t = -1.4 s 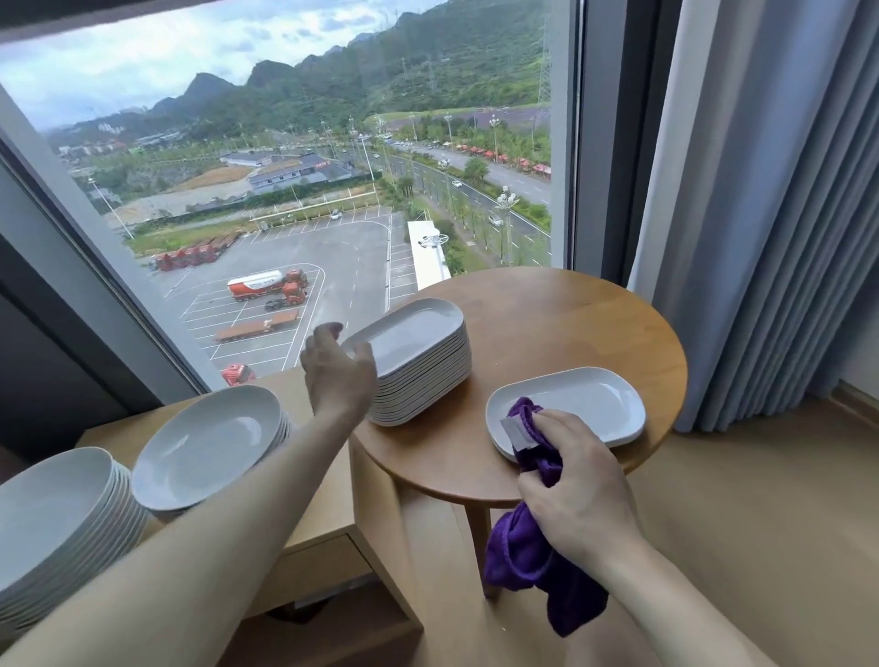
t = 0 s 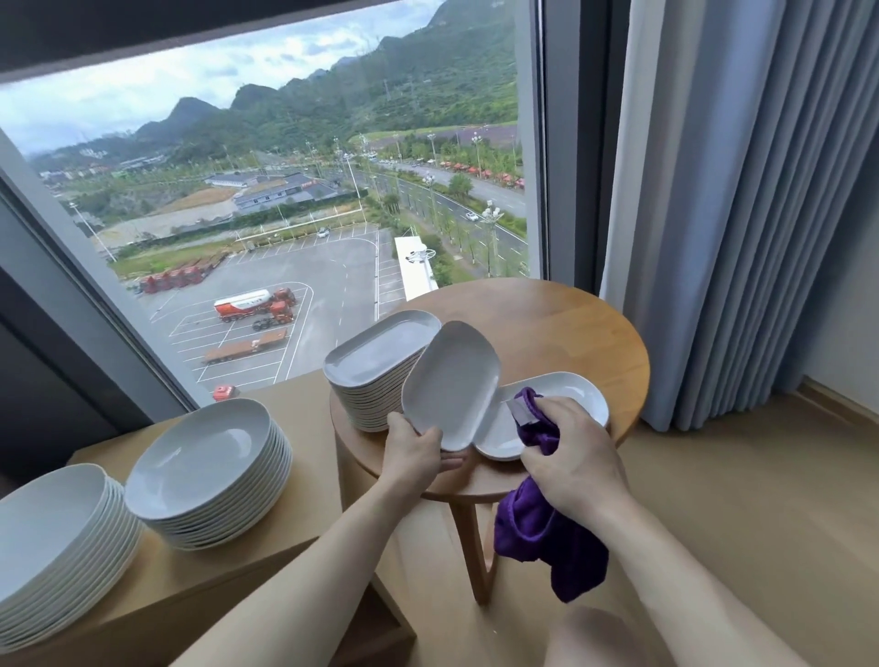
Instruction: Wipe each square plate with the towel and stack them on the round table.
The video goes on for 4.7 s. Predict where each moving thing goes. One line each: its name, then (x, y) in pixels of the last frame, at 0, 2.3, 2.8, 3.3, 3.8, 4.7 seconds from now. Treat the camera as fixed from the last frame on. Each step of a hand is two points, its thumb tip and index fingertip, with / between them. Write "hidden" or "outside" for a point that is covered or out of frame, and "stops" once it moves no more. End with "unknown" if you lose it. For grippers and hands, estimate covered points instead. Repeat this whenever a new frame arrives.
purple towel: (547, 512) outside (495, 647) outside (482, 637) outside
white rounded rectangular plate: (450, 385) (324, 621) (352, 660) (332, 624) (324, 658) (305, 637)
left hand: (430, 433)/(424, 421) (275, 579)/(332, 583) (315, 591)/(368, 581) (286, 574)/(335, 575) (297, 577)/(347, 568) (272, 563)/(320, 570)
right hand: (533, 444)/(522, 414) outside (449, 584)/(445, 572) outside (443, 584)/(428, 554) (438, 622)/(414, 591)

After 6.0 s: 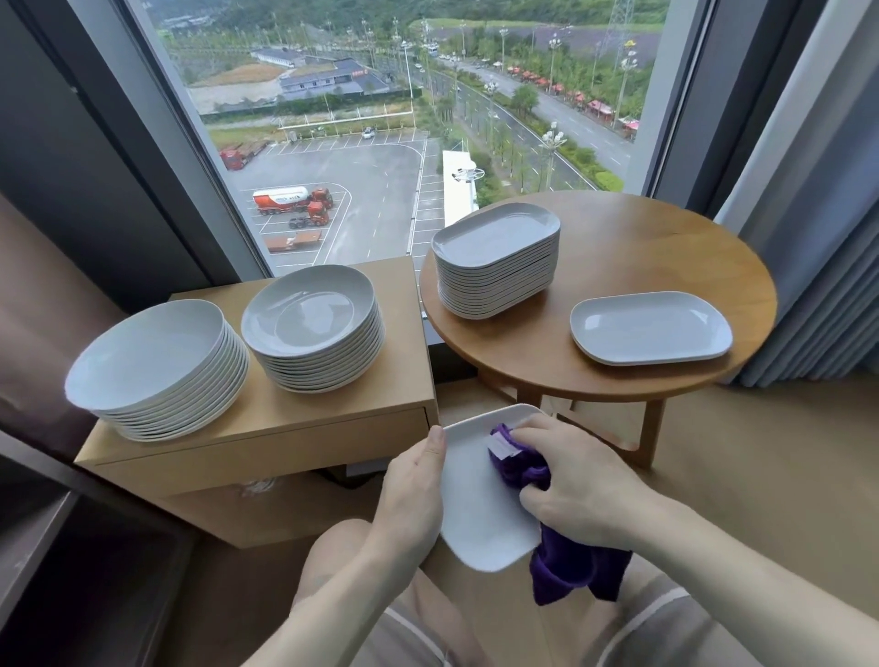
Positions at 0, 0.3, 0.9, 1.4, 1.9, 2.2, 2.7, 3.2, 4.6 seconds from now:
purple towel: (563, 529) (540, 568) (549, 513) (556, 562) (589, 440) (646, 419) (664, 410) (663, 407) (653, 406)
white rounded rectangular plate: (494, 487) (484, 461) (500, 489) (459, 449) (469, 384) (473, 241) (481, 227) (493, 229) (497, 229)
white rounded rectangular plate: (651, 326) (651, 326) (651, 326) (651, 326) (651, 326) (651, 326) (651, 326) (651, 326) (593, 312)
left hand: (438, 420)/(471, 453) (411, 411)/(448, 432) (447, 427)/(482, 460) (392, 404)/(427, 430) (395, 347)/(427, 348) (416, 249)/(427, 239) (433, 228)/(441, 214) (460, 222)/(439, 213) (550, 337)/(554, 324)
right hand: (527, 482)/(502, 453) (494, 513)/(467, 482) (517, 487)/(488, 436) (505, 516)/(502, 505) (578, 395)/(575, 369) (637, 364)/(646, 352) (659, 357)/(664, 335) (662, 352)/(659, 330) (665, 348)/(677, 349)

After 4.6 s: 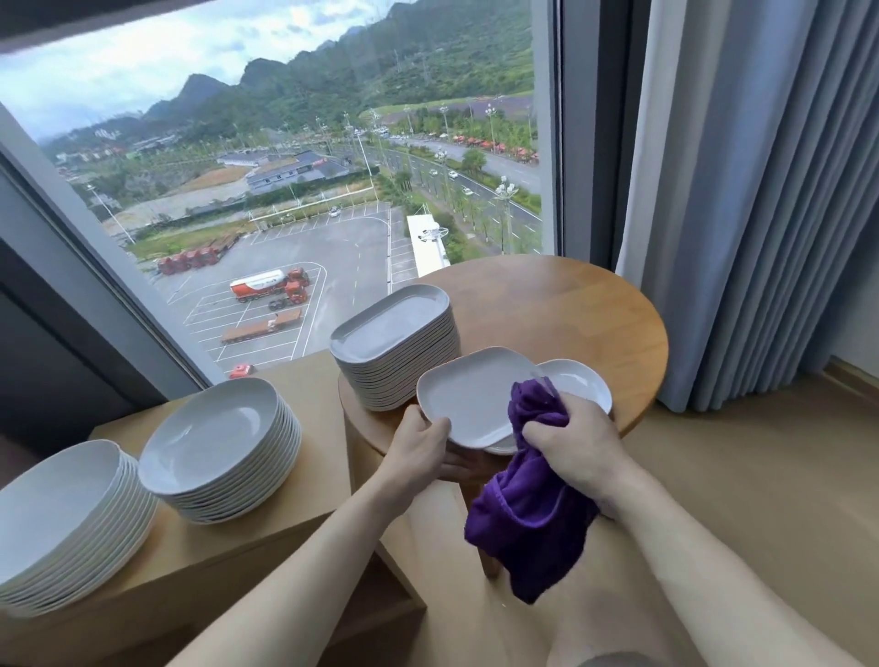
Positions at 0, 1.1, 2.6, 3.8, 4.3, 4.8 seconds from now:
purple towel: (530, 498) (447, 615) outside outside (495, 588) outside
white rounded rectangular plate: (481, 396) (379, 594) (392, 570) (370, 554) (373, 574) (393, 570)
left hand: (441, 429)/(450, 411) (381, 666)/(393, 551) (322, 545)/(384, 559) (302, 538)/(365, 540) (308, 528)/(368, 531) (324, 542)/(386, 568)
right hand: (537, 431)/(541, 434) (411, 575)/(408, 487) outside/(328, 630) outside/(334, 642) (461, 542)/(446, 515) outside/(327, 616)

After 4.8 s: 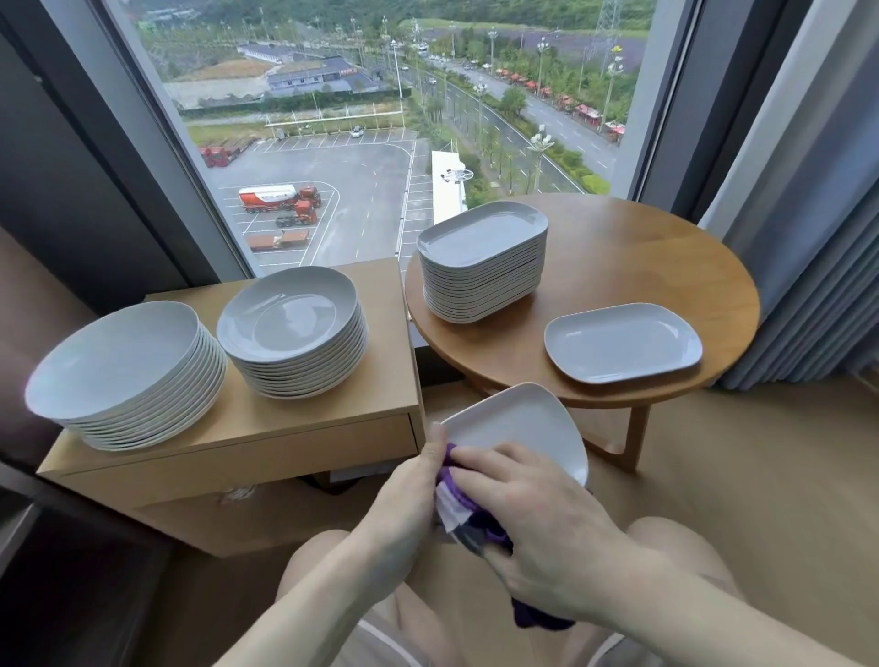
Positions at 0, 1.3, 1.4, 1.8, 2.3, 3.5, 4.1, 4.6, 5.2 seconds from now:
purple towel: (494, 539) (504, 539) (501, 547) (585, 514) (551, 480) (658, 401) (654, 410) (660, 409) (661, 379)
white rounded rectangular plate: (508, 454) (482, 452) (465, 442) (467, 459) (526, 421) (465, 223) (494, 225) (482, 230) (482, 230)
white rounded rectangular plate: (622, 342) (622, 342) (622, 342) (622, 342) (622, 342) (622, 342) (622, 342) (621, 345) (545, 392)
left hand: (445, 417)/(491, 454) (406, 413)/(441, 445) (392, 399)/(428, 433) (404, 402)/(436, 435) (475, 345)/(486, 408) (434, 187)/(428, 209) (487, 230)/(470, 218) (552, 350)/(539, 354) (548, 453)/(538, 400)
right hand: (470, 538)/(438, 483) (471, 568)/(438, 526) (475, 553)/(450, 517) (541, 466)/(520, 434) (515, 463)/(488, 413) (657, 362)/(645, 311) (655, 363)/(649, 312) (657, 363)/(654, 312) (691, 327)/(703, 323)

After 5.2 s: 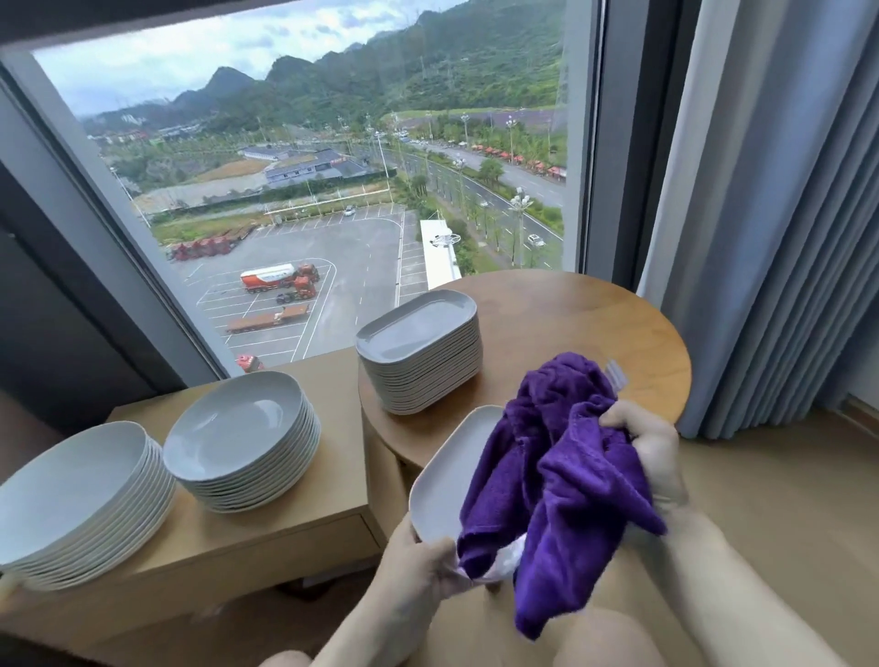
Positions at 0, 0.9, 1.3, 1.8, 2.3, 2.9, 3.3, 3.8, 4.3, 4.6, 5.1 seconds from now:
purple towel: (556, 481) (367, 648) (437, 624) (407, 634) (370, 661) (420, 627) outside (467, 617) outside outside outside
white rounded rectangular plate: (470, 492) (365, 580) (392, 603) (350, 565) (415, 587) (348, 573) (392, 582) (363, 581) (401, 587) (405, 601) (358, 571)
left hand: (471, 563)/(470, 499) (324, 601)/(386, 585) (330, 548)/(386, 542) (279, 536)/(342, 526) (330, 547)/(399, 572) (274, 536)/(343, 542) (305, 546)/(374, 558) (285, 536)/(351, 542) (328, 551)/(395, 576) (338, 553)/(394, 553) (290, 537)/(344, 534)
right hand: (583, 424)/(582, 425) outside/(308, 648) (433, 628)/(385, 548) (404, 666)/(370, 600) outside/(338, 600) outside/(386, 586) outside/(343, 637) (442, 584)/(416, 516) outside/(320, 646) (417, 616)/(387, 527) (410, 645)/(389, 595)

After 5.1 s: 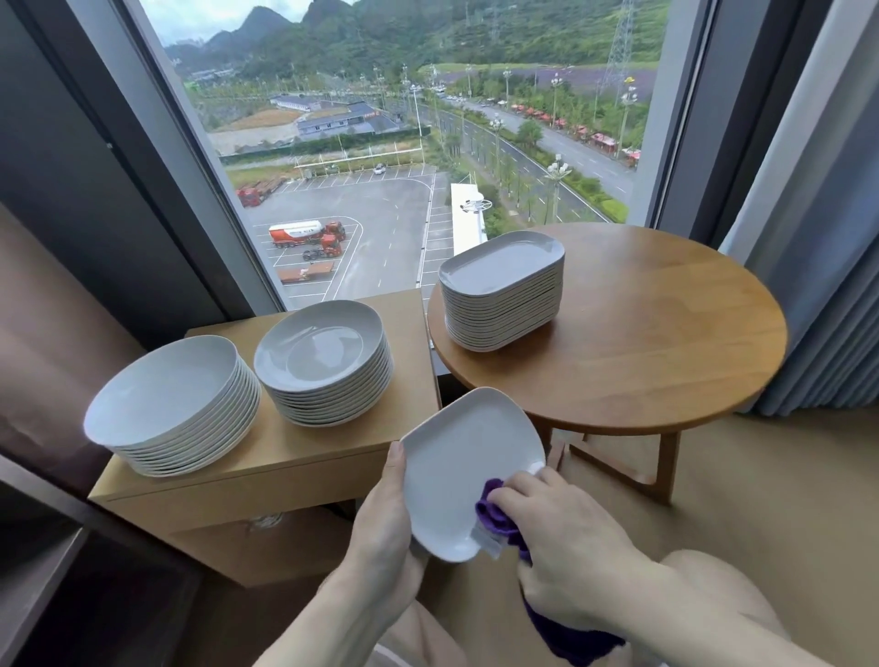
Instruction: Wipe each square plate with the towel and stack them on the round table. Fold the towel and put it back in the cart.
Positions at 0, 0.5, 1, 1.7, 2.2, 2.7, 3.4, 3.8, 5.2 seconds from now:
purple towel: (536, 571) (519, 576) (556, 540) (579, 517) (633, 465) (649, 459) (644, 462) (628, 452) (509, 472)
white rounded rectangular plate: (470, 473) (535, 498) (490, 471) (496, 487) (510, 306) (509, 253) (503, 260) stops
left hand: (400, 439)/(445, 444) (462, 460)/(505, 478) (429, 446)/(473, 440) (434, 451)/(481, 458) (439, 276)/(466, 292) (460, 232)/(462, 247) (463, 268)/(443, 260) (537, 337)/(537, 314) (437, 441)/(444, 455)
right hand: (515, 545)/(488, 502) (496, 544)/(464, 469) (533, 509)/(516, 440) (554, 479)/(531, 412) (623, 417)/(608, 365) (637, 409)/(627, 354) (627, 416)/(616, 361) (647, 399)/(645, 396) (579, 392)/(561, 393)

